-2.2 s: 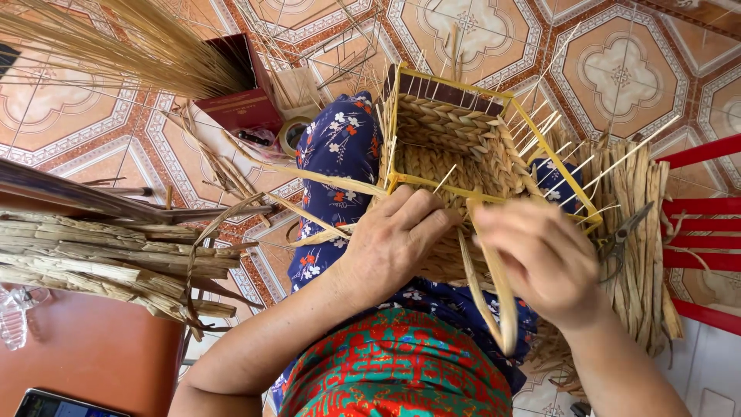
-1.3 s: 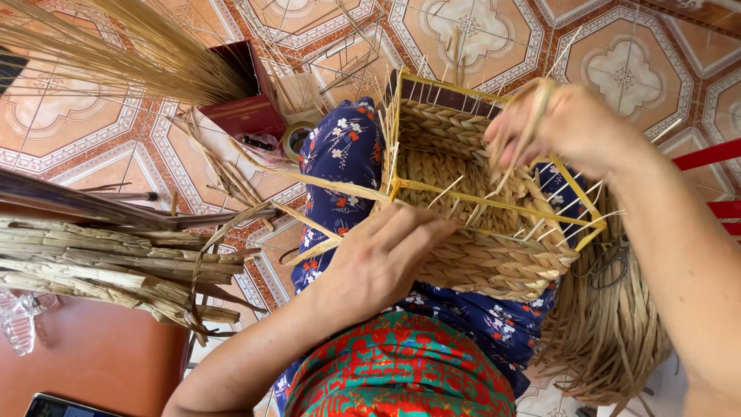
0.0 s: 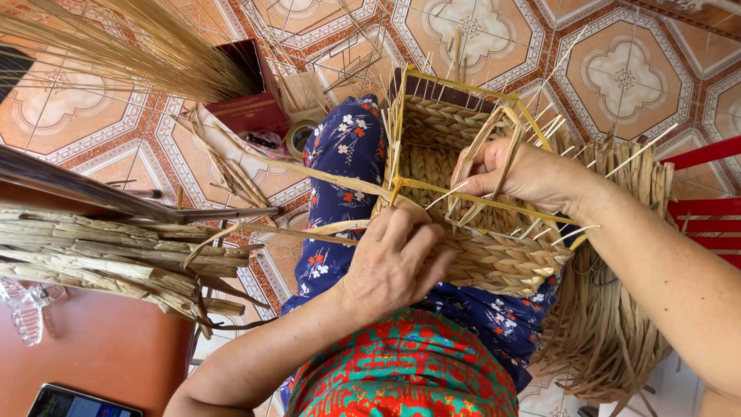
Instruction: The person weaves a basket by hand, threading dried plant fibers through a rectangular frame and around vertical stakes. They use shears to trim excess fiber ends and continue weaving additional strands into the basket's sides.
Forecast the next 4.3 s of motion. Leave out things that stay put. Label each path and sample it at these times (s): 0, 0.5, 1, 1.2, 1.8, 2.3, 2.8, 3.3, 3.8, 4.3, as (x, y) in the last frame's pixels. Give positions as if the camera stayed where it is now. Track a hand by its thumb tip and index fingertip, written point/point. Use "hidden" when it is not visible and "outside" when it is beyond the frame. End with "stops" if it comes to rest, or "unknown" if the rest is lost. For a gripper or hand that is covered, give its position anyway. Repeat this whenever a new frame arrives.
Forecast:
dried plant fiber strand: (507, 110) (504, 174) (463, 180) (448, 220) (409, 268) (410, 259) (416, 263) (444, 349) (616, 144) (632, 181)
left hand: (448, 263)/(446, 232) (425, 256)/(419, 253) (437, 284)/(429, 281) (402, 308)/(393, 295) (367, 319)/(372, 330) (410, 269)/(439, 263) (413, 269)/(408, 296) (438, 264)/(442, 241) (429, 237)/(454, 211) (447, 228)/(448, 218)
right hand: (457, 190)/(456, 189) (552, 151)/(550, 107) (465, 232)/(474, 207) (465, 225)/(470, 211) (471, 217)/(478, 215) (459, 221)/(466, 218) (456, 221)/(463, 224) (440, 295)/(446, 279) (654, 113)/(699, 67) (673, 143)/(655, 134)

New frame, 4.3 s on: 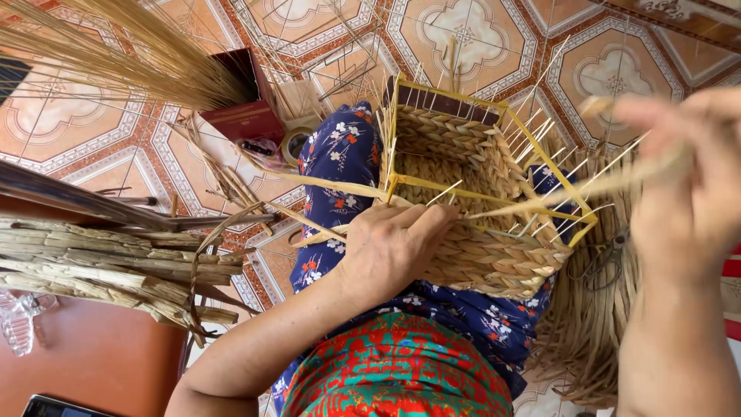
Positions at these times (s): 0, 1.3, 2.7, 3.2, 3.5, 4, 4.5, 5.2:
dried plant fiber strand: (625, 180) (517, 206) (534, 143) (509, 147) (495, 156) (491, 169) (465, 340) (562, 265)
left hand: (447, 226)/(448, 216) (453, 221)/(443, 221) (450, 248)/(459, 226) (469, 253)/(455, 233) (456, 280)/(459, 255) (434, 245)/(459, 215) (429, 241)/(458, 214) (437, 243)/(462, 219)
right hand: (664, 143)/(647, 134) (513, 176)/(489, 153) (463, 189)/(457, 182) (453, 216)/(460, 215) (470, 188)/(456, 181) (464, 245)/(463, 234) outside (596, 272)/(559, 262)

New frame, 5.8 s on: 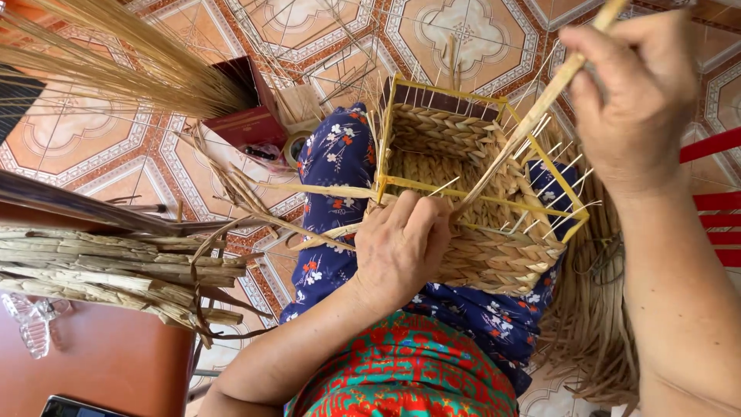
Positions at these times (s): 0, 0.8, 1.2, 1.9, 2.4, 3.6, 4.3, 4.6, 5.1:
dried plant fiber strand: (549, 95) (477, 273) (474, 249) (503, 128) (482, 143) (485, 156) (476, 156) (472, 164) (469, 204)
left hand: (444, 214)/(444, 209) (447, 222)/(441, 217) (444, 220)/(435, 219) (438, 258)/(459, 228) (434, 258)/(456, 232) (463, 253)/(462, 245) (450, 252)/(454, 232) (470, 263)/(455, 238) (460, 280)/(454, 266)
right hand: (580, 41)/(564, 31) (466, 224)/(476, 215) (495, 199)/(475, 179) (487, 151)/(477, 151) (469, 177)/(462, 176) (467, 217)/(475, 226) (467, 223)/(472, 230) (468, 228)/(471, 235) (491, 164)/(482, 140)

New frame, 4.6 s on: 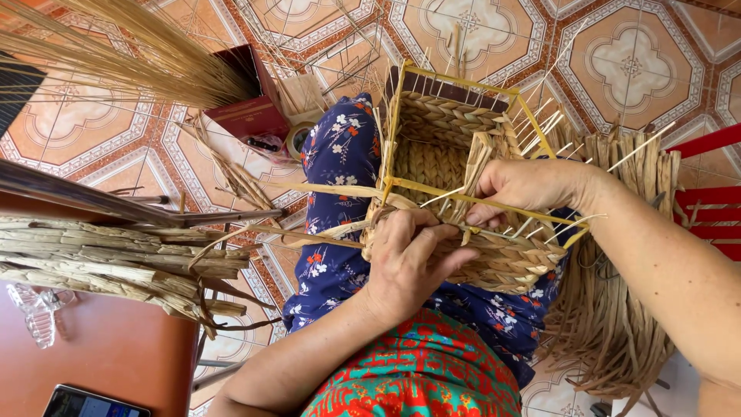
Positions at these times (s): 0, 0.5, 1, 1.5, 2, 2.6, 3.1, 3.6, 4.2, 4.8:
dried plant fiber strand: (476, 156) (472, 198) (470, 209) (502, 312) (469, 332) (520, 96) (451, 214) (482, 121) (501, 125) (468, 153)
left hand: (472, 258)/(457, 232) (462, 276)/(456, 261) (457, 219)/(454, 209) (435, 227)/(455, 209) (448, 243)/(470, 220) (457, 230)/(468, 205) (444, 224)/(441, 226) (424, 245)/(424, 235) (440, 260)/(467, 224) (452, 254)/(465, 237)
right hand: (470, 222)/(473, 229) (496, 156)/(486, 132) (467, 249)/(475, 229) (552, 404)/(574, 390) outside/(490, 402) (494, 132)/(475, 118) (456, 179)/(457, 185) (482, 117)/(473, 116) (513, 111)/(502, 118) (472, 193)/(465, 186)

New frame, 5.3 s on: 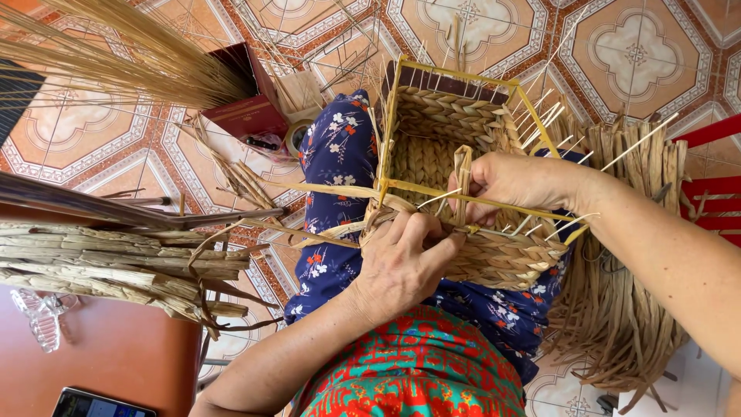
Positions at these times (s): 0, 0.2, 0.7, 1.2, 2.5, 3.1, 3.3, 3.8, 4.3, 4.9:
dried plant fiber strand: (463, 166) (464, 166) (465, 175) (464, 224) (579, 122) (513, 118) (529, 256) (486, 237) (499, 134) (499, 140)
left hand: (442, 256)/(460, 241) (448, 253)/(459, 237) (468, 242)/(466, 234) (453, 239)/(460, 212) (457, 246)/(492, 207) (479, 229)/(472, 220) (482, 225)/(469, 214) (450, 235)/(462, 215) (433, 258)/(453, 238) (449, 254)/(467, 228)
right hand: (458, 218)/(456, 216) (463, 216)/(452, 215) (468, 226)/(460, 232) (577, 198)/(579, 183) (614, 102)/(602, 108) (486, 218)/(477, 218) (480, 208)/(472, 210) (479, 180)/(475, 192) (495, 125)/(483, 137) (507, 129)/(501, 118)

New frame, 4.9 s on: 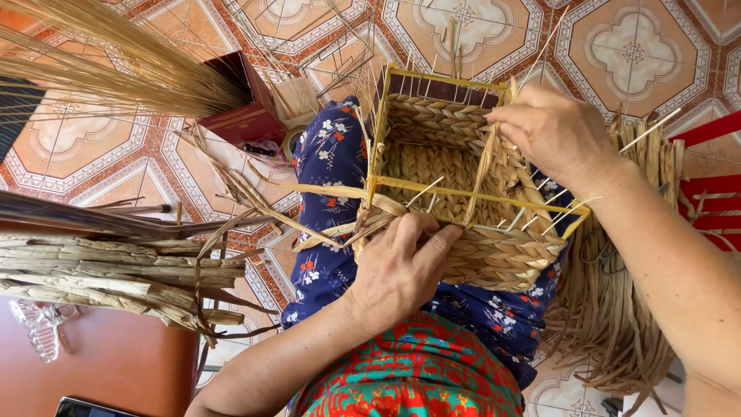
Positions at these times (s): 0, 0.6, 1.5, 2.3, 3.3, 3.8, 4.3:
dried plant fiber strand: (490, 141) (480, 175) (483, 182) (478, 185) (483, 276) (576, 232) (556, 179)
left hand: (442, 254)/(458, 228) (443, 258)/(457, 240) (458, 246)/(454, 239) (459, 245)/(458, 237) (438, 244)/(465, 212) (438, 239)/(464, 217) (451, 251)/(477, 213)
right hand: (497, 130)/(491, 120) (458, 213)/(450, 205) (468, 231)/(455, 232) (468, 227)/(452, 229) (474, 269)/(468, 263) (667, 236)/(617, 242) (496, 212)/(469, 200)

